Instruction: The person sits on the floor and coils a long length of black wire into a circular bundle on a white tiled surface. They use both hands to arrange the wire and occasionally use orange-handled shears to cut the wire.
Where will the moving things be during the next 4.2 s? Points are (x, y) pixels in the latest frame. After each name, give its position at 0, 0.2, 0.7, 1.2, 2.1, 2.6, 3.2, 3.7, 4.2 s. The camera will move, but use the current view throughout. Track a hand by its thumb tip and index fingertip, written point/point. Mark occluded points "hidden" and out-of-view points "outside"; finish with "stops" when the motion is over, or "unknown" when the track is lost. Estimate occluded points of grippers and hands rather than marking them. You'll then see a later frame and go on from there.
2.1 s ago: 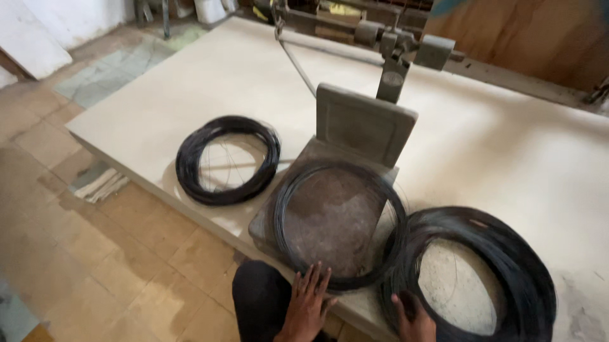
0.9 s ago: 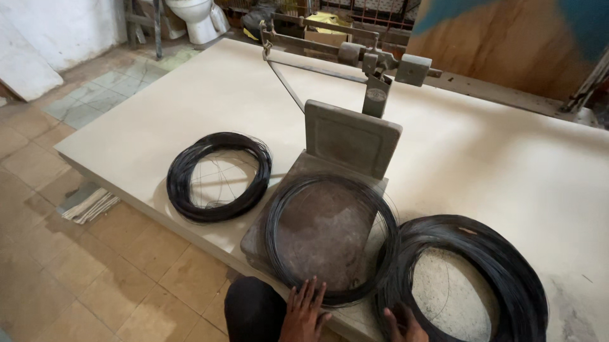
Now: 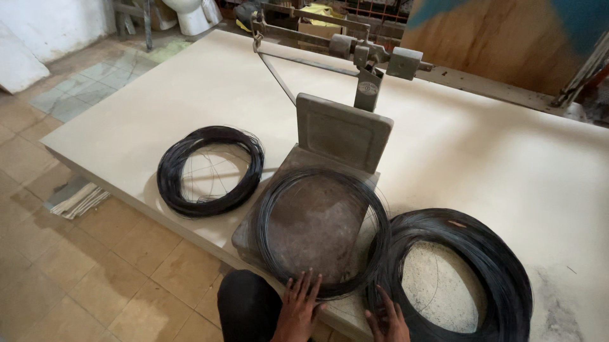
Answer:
thin black wire coil: (324, 234) (324, 234) (324, 234) (321, 231) (347, 245) (344, 242) stops
orange-handled shears: hidden hidden hidden outside outside outside outside outside (480, 331)
left hand: (328, 305)/(321, 276) (323, 301)/(317, 271) (334, 302)/(336, 272) (341, 315)/(338, 280) (371, 315)/(375, 294) (369, 324)/(369, 300) (359, 322)/(367, 299) (435, 308)/(431, 305) (438, 325)/(448, 314)
right hand: (366, 314)/(380, 288) (368, 311)/(381, 286) (343, 299)/(348, 271) (358, 259)/(377, 256) (519, 332)/(538, 336) outside outside outside (465, 337)/(457, 341)

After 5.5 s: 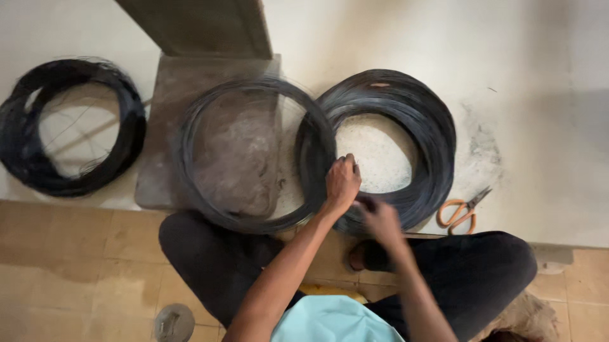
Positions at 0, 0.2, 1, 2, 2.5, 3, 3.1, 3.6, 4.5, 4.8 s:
thin black wire coil: (255, 155) (256, 158) (263, 157) (193, 145) stops
left hand: (356, 166)/(353, 167) (358, 167)/(344, 161) (294, 225)/(306, 205) (279, 217)/(261, 190) (310, 185)/(303, 184) (306, 184)/(300, 183) (305, 184)/(300, 185) (305, 172)/(301, 166) (306, 170)/(300, 162) (316, 154)/(309, 142)
right hand: (351, 198)/(357, 197) (329, 199)/(332, 196) (318, 171)/(321, 177) (351, 230)/(362, 215) (418, 215)/(432, 210) (420, 215)/(431, 209) (419, 213)/(430, 209) (417, 216)/(432, 205) (420, 218)/(430, 209) (427, 218)/(434, 212)

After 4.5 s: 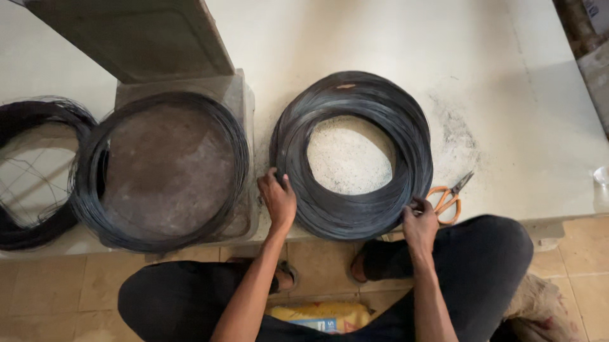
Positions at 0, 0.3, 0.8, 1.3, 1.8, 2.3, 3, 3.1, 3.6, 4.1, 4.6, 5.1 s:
left hand: (282, 176)/(275, 170) (289, 158)/(281, 147) (287, 133)/(286, 137) (289, 135)/(284, 132) (280, 122)/(280, 124) (278, 123)/(280, 124) (341, 190)/(342, 184) (378, 212)/(377, 206) (399, 200)/(398, 203) (393, 186)/(395, 190) (391, 212)/(385, 202) (386, 208)/(385, 208)
right hand: (406, 209)/(414, 199) (412, 207)/(419, 200) (408, 209)/(416, 203) (403, 206)/(416, 198) (408, 209)/(416, 200) (411, 205)/(419, 197) (437, 184)/(439, 178) (436, 184)/(437, 178) (433, 192)/(432, 186) (429, 189)/(451, 179) (408, 195)/(412, 194) (413, 192)/(418, 192)

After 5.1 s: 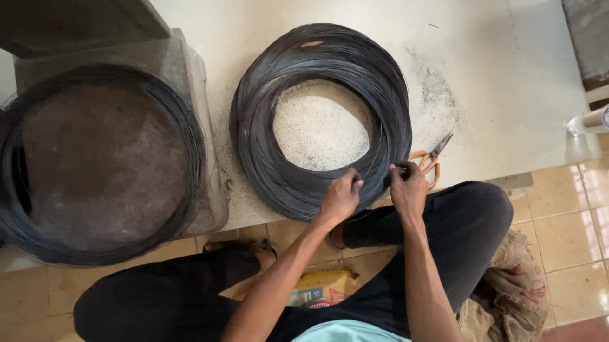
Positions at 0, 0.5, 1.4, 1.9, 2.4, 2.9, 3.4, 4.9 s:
left hand: (364, 186)/(363, 186) (366, 197)/(363, 196) (298, 229)/(306, 220) (280, 214)/(282, 201) (286, 217)/(295, 209) (301, 202)/(308, 195) (300, 207)/(303, 201) (257, 132)/(251, 128)
right hand: (392, 166)/(397, 164) (400, 168)/(416, 166) (320, 228)/(322, 217) (324, 225)/(326, 218) (331, 224)/(326, 208) (350, 214)/(341, 190) (398, 165)/(377, 166) (408, 153)/(420, 148)

